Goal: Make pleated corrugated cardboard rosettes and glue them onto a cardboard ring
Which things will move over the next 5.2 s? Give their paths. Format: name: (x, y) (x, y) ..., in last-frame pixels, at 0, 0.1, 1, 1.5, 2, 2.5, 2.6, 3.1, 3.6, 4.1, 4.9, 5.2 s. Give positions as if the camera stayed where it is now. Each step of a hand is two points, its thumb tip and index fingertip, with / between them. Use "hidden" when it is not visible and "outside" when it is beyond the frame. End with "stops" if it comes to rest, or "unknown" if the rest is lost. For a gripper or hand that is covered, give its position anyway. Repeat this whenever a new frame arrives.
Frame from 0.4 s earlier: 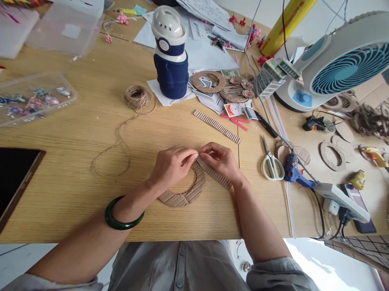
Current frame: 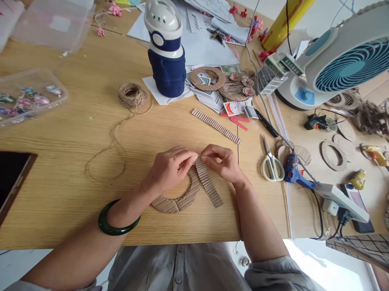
short corrugated cardboard strip: (208, 182) (208, 181) (187, 193) (200, 162) (203, 160) (202, 162) (202, 162) (202, 161) (204, 162) (210, 173) (207, 169) (207, 169)
large cardboard ring: (174, 189) (174, 189) (174, 189) (198, 170) stops
left hand: (194, 156)/(197, 159) (194, 155)/(198, 155) (188, 166)/(182, 173) (189, 148)/(189, 153) (194, 153)/(194, 157) (192, 154)/(193, 159) (192, 154)/(193, 158) (193, 155)/(195, 156) (192, 155)/(196, 155) (194, 155)/(198, 156) (192, 154)/(193, 157) (192, 154)/(194, 157)
right hand: (200, 157)/(203, 161) (200, 156)/(203, 160) (200, 157)/(188, 158) (210, 148)/(201, 147) (196, 154)/(198, 157) (195, 155)/(197, 157) (195, 154)/(197, 157) (195, 153)/(197, 156) (194, 153)/(196, 151) (198, 153)/(201, 155) (195, 155)/(197, 155) (195, 155)/(197, 156)

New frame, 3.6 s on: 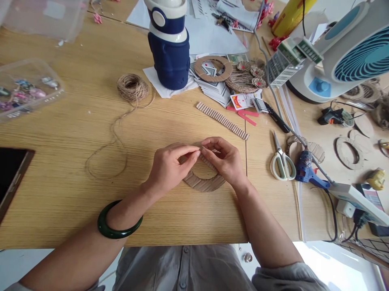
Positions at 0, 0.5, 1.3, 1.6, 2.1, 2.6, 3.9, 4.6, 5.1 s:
short corrugated cardboard strip: (211, 159) (217, 172) (214, 167) (214, 167) (214, 167) (214, 167) (217, 175) (212, 164) (212, 165)
left hand: (198, 152)/(201, 152) (199, 152)/(204, 152) (197, 150)/(198, 154) (197, 151)/(199, 154) (197, 151)/(201, 152) (199, 152)/(202, 152) (202, 159)/(202, 164) (199, 152)/(199, 156) (198, 152)/(200, 155)
right hand: (200, 150)/(201, 147) (204, 150)/(207, 152) (201, 152)/(203, 152) (201, 152)/(203, 153) (201, 150)/(201, 152) (201, 149)/(203, 151) (202, 158)/(206, 158) (203, 152)/(206, 153) (202, 151)/(204, 152)

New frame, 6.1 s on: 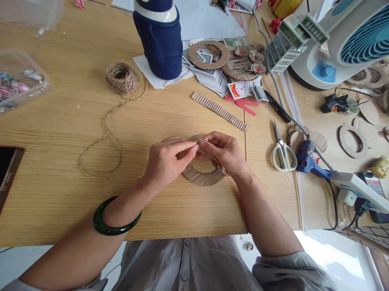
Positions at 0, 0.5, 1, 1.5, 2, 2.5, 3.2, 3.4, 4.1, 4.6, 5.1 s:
short corrugated cardboard strip: (213, 160) (215, 165) (215, 167) (213, 168) (214, 166) (209, 157) (209, 157) (208, 156) (208, 154) (211, 159) (211, 160)
left hand: (196, 146)/(200, 147) (197, 148)/(198, 152) (201, 149)/(200, 154) (200, 151)/(200, 158) (198, 149)/(200, 153) (193, 142)/(194, 144) (193, 144)/(197, 146) (192, 144)/(196, 146) (191, 145)/(196, 148) (198, 148)/(200, 147) (195, 147)/(197, 148)

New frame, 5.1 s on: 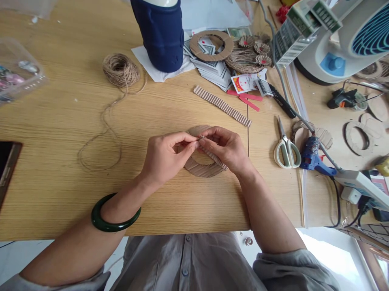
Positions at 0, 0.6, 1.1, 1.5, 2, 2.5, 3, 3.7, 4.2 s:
short corrugated cardboard strip: (213, 156) (213, 163) (205, 165) (207, 167) (202, 144) (202, 145) (206, 143) stops
right hand: (198, 141)/(200, 139) (204, 145)/(208, 148) (201, 141)/(208, 147) (201, 142)/(206, 149) (199, 143)/(199, 142) (199, 140)/(199, 145) (198, 138)/(200, 141) (198, 137)/(201, 142) (199, 139)/(198, 140)

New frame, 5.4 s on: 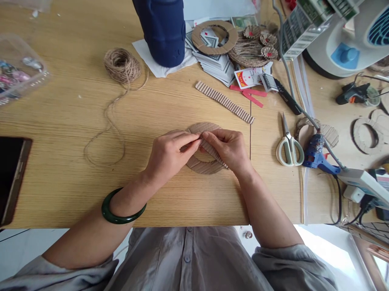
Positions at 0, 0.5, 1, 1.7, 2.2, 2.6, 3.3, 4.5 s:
short corrugated cardboard strip: (213, 151) (213, 151) (211, 152) (214, 158) (214, 156) (212, 160) (213, 162) (212, 150)
left hand: (198, 140)/(204, 140) (196, 139)/(202, 140) (193, 137)/(199, 138) (198, 138)/(201, 141) (200, 140)/(203, 140) (197, 140)/(201, 142) (197, 142)/(199, 147) (198, 138)/(201, 139)
right hand: (201, 131)/(201, 143) (202, 129)/(203, 148) (198, 138)/(198, 133) (203, 137)/(205, 141) (203, 137)/(204, 139) (204, 141)/(201, 143) (202, 142)/(201, 144) (199, 141)/(201, 142)

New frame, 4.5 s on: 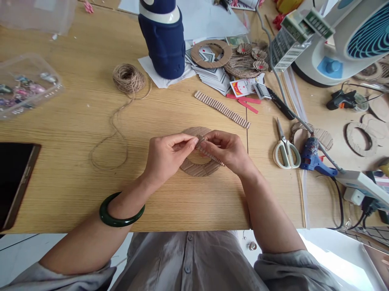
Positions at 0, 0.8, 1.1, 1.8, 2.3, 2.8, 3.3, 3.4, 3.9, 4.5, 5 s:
short corrugated cardboard strip: (210, 153) (206, 149) (207, 148) (212, 154) (210, 158) (214, 160) (214, 159) (213, 157) (212, 154) (211, 155) (209, 168)
left hand: (197, 141)/(199, 143) (194, 141)/(198, 142) (195, 141)/(200, 142) (196, 144)/(202, 142) (194, 140)/(199, 139) (196, 144)/(202, 142) (197, 145)/(201, 142) (196, 144)/(200, 141) (197, 145)/(202, 142) (198, 147)/(202, 142) (198, 147)/(202, 150)
right hand: (198, 143)/(200, 146) (200, 141)/(202, 144) (197, 140)/(203, 143) (200, 141)/(204, 143) (202, 141)/(202, 141) (201, 144)/(201, 147) (201, 144)/(200, 148) (201, 144)/(200, 146) (199, 142)/(204, 145) (200, 144)/(203, 146) (203, 148)/(205, 152)

